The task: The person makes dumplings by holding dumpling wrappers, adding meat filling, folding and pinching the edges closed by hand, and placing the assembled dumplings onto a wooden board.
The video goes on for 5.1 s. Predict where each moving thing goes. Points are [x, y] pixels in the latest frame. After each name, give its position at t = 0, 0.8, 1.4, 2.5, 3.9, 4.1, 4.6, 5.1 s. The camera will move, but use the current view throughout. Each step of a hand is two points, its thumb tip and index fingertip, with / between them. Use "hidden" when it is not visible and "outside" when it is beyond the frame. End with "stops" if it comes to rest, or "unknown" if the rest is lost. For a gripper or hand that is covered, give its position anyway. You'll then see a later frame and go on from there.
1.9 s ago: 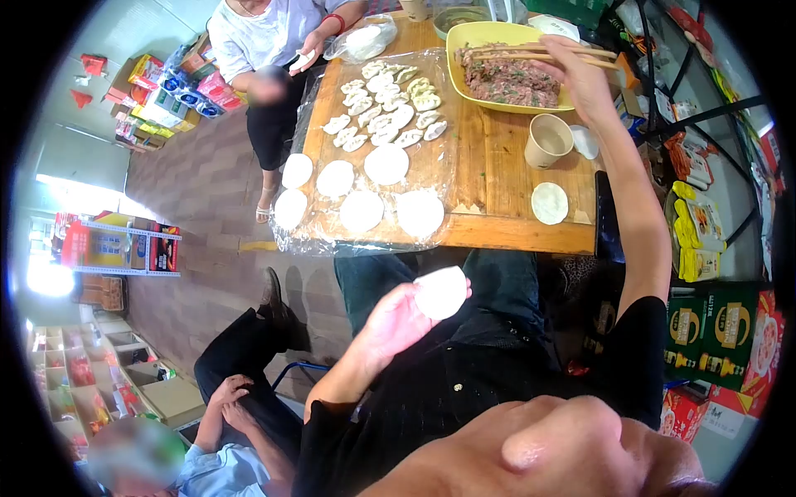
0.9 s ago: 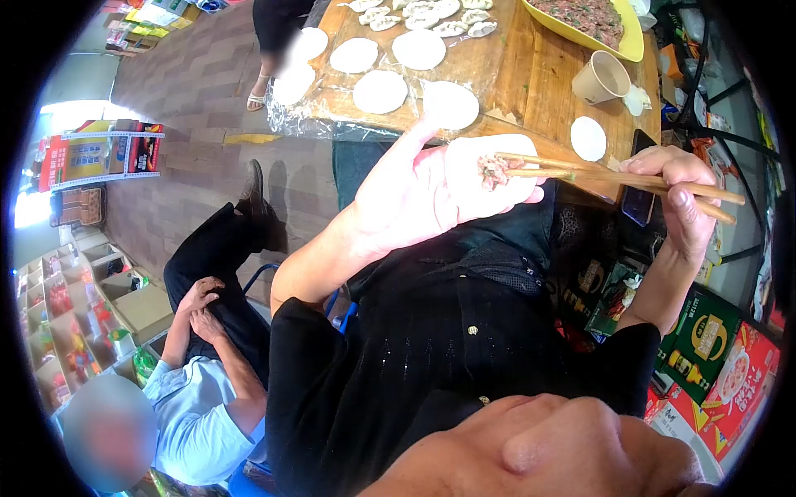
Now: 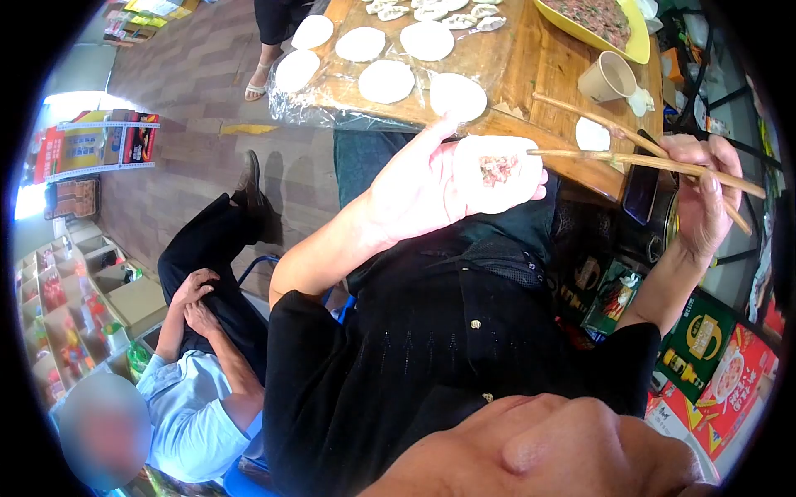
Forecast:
wooden chopsticks: [647, 155] [698, 76] outside [608, 1] [635, 151] [635, 159] [638, 155] [642, 148]
white dumpling wrapper: [498, 173] [489, 169] [497, 164] hidden [521, 145] [515, 143] stops
right hand: [709, 181]/[707, 127] [734, 107]/[722, 80] outside outside [678, 172]/[665, 125] [680, 202]/[690, 135] [693, 194]/[703, 127] [690, 193]/[686, 129]

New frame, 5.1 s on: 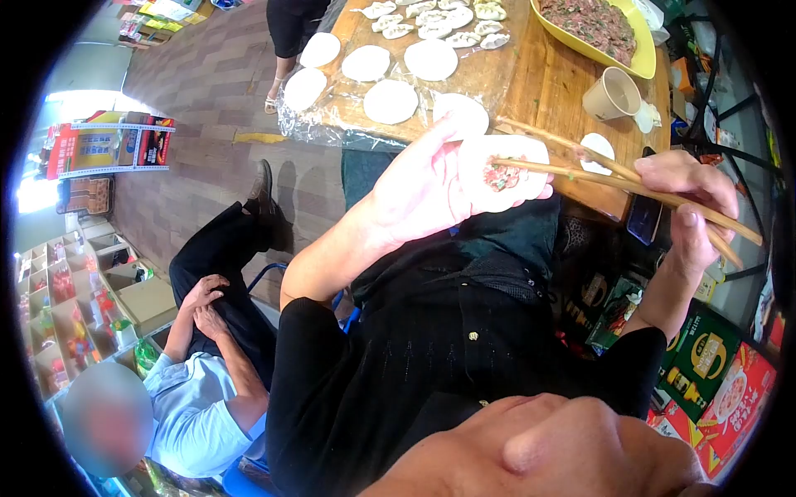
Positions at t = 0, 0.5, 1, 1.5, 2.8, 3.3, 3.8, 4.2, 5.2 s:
wooden chopsticks: [628, 181] [651, 178] [682, 68] [689, 85] stops
white dumpling wrapper: [504, 173] [505, 173] [524, 183] [548, 217] [588, 235] [615, 232] [615, 224] [609, 208] [593, 202]
left hand: [452, 109]/[522, 131] [450, 109]/[522, 134] [496, 119]/[543, 147] [527, 153]/[574, 191] [637, 135]/[644, 102] [637, 153]/[642, 123] [588, 242]/[608, 200] [570, 264]/[595, 223] [570, 229]/[601, 239]
right hand: [683, 224]/[682, 155] [713, 219]/[720, 155] [682, 57]/[675, 47] [664, 163]/[639, 129] [629, 227]/[592, 202] [652, 229]/[619, 201] [656, 222]/[629, 193] [651, 206]/[617, 173] [634, 203]/[600, 175]

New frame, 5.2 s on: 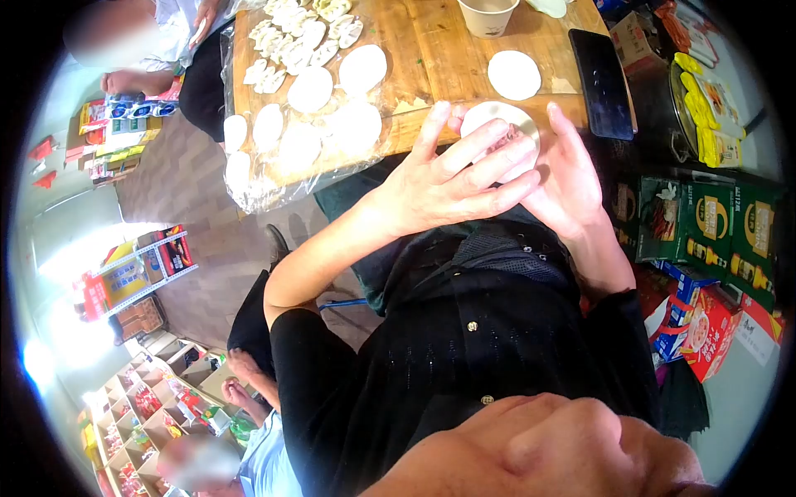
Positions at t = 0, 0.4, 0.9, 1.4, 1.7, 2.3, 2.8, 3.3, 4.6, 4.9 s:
white dumpling wrapper: [501, 137] [510, 124] [483, 136] [481, 139] [489, 137] [476, 155] [469, 163] [465, 159] [406, 183] [398, 173]
left hand: [499, 178]/[529, 174] [493, 191]/[468, 154] [500, 195]/[492, 177] [490, 187]/[489, 175] [471, 158]/[469, 145] [475, 155]/[467, 147] [459, 163]/[452, 138] [454, 186]/[417, 118] [394, 183]/[373, 156] [403, 188]/[404, 170]
right hand: [558, 107]/[492, 102] [574, 107]/[505, 79] [555, 128]/[477, 103] [548, 139]/[474, 106] [495, 152]/[474, 117] [508, 154]/[482, 126] [487, 167]/[469, 133] [483, 168]/[474, 137] [416, 184]/[407, 167] [402, 179]/[386, 153]

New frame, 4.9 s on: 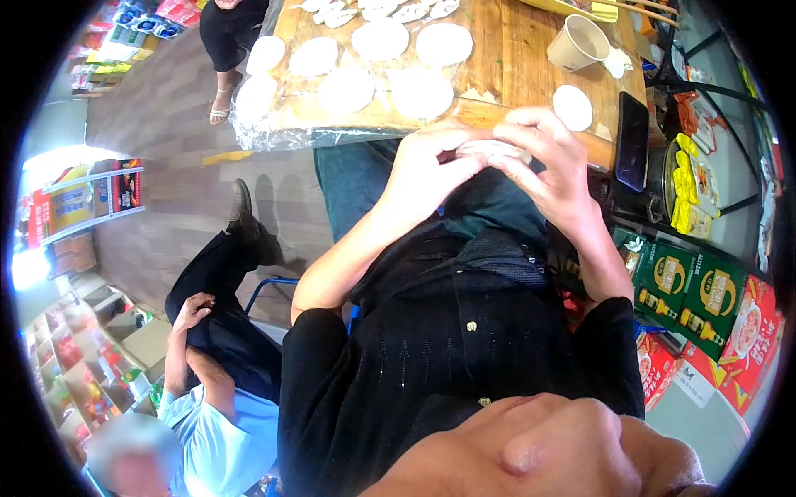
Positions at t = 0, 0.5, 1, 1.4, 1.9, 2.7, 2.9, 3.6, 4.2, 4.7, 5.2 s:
white dumpling wrapper: [490, 150] [484, 137] [485, 145] [479, 144] [477, 150] [471, 150] [475, 153] [476, 160] [478, 157] [477, 158] [475, 170]
left hand: [485, 167]/[487, 150] [482, 149]/[483, 132] [488, 151]/[491, 134] [492, 148]/[489, 138] [490, 162]/[485, 149] [470, 149]/[468, 141] [473, 150]/[470, 137] [472, 155]/[471, 144] [474, 157]/[473, 142] [472, 157]/[473, 144] [473, 165]/[469, 151]
right hand: [498, 157]/[498, 127] [509, 148]/[508, 121] [516, 151]/[514, 117] [509, 155]/[516, 117] [501, 161]/[519, 115] [488, 156]/[514, 109] [481, 160]/[510, 114] [483, 168]/[510, 117] [491, 159]/[520, 106] [482, 160]/[512, 107] [480, 178]/[507, 122]

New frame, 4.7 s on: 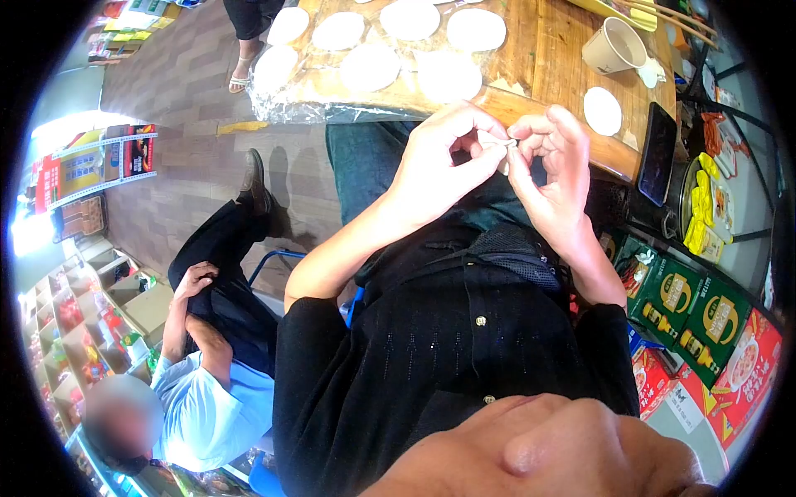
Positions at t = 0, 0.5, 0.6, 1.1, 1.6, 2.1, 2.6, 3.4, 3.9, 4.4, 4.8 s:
white dumpling wrapper: [502, 152] [499, 163] [501, 164] [500, 172] [492, 163] [476, 114] [474, 121] outside outside outside outside
left hand: [498, 150]/[500, 136] [498, 157]/[495, 142] [496, 157]/[494, 144] [491, 159]/[490, 146] [488, 161]/[485, 152] [459, 113]/[461, 91] [463, 119]/[464, 108] outside outside outside [492, 18]/[506, 15]
right hand: [507, 154]/[545, 103] [504, 172]/[540, 117] [503, 167]/[543, 113] [508, 165]/[546, 109] [504, 169]/[488, 146] [490, 131]/[486, 96] [488, 126]/[484, 112] [547, 95]/[543, 80] [550, 95]/[545, 82] stops

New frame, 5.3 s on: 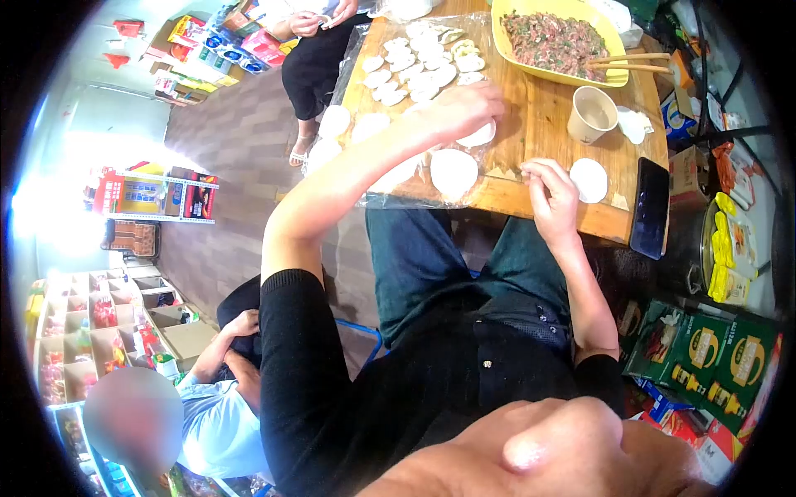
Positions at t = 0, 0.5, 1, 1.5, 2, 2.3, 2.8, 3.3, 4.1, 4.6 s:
wooden chopsticks: [628, 62] [628, 62] [628, 62] [628, 62] [627, 62] [620, 45] [627, 33] [613, 44] [617, 47] [596, 44]
white dumpling wrapper: [475, 129] [501, 159] [471, 217] [439, 255] [442, 278] [453, 279] [472, 264] [506, 191] [506, 172] [504, 174]
left hand: [488, 122]/[497, 118] [494, 145]/[495, 138] [440, 185]/[454, 161] [403, 225]/[452, 219] [419, 255]/[463, 249] [443, 255]/[478, 265] [462, 240]/[483, 245] [492, 149]/[525, 171] [490, 133]/[523, 154] [483, 139]/[525, 150]
right hand: [534, 177]/[529, 170] [501, 179]/[519, 129] [461, 215]/[453, 203] [435, 232]/[430, 219] [631, 60]/[638, 60] [601, 34]/[598, 36] [617, 14]/[611, 14] [603, 31]/[596, 31] [610, 35]/[602, 31] [594, 29]/[583, 29]

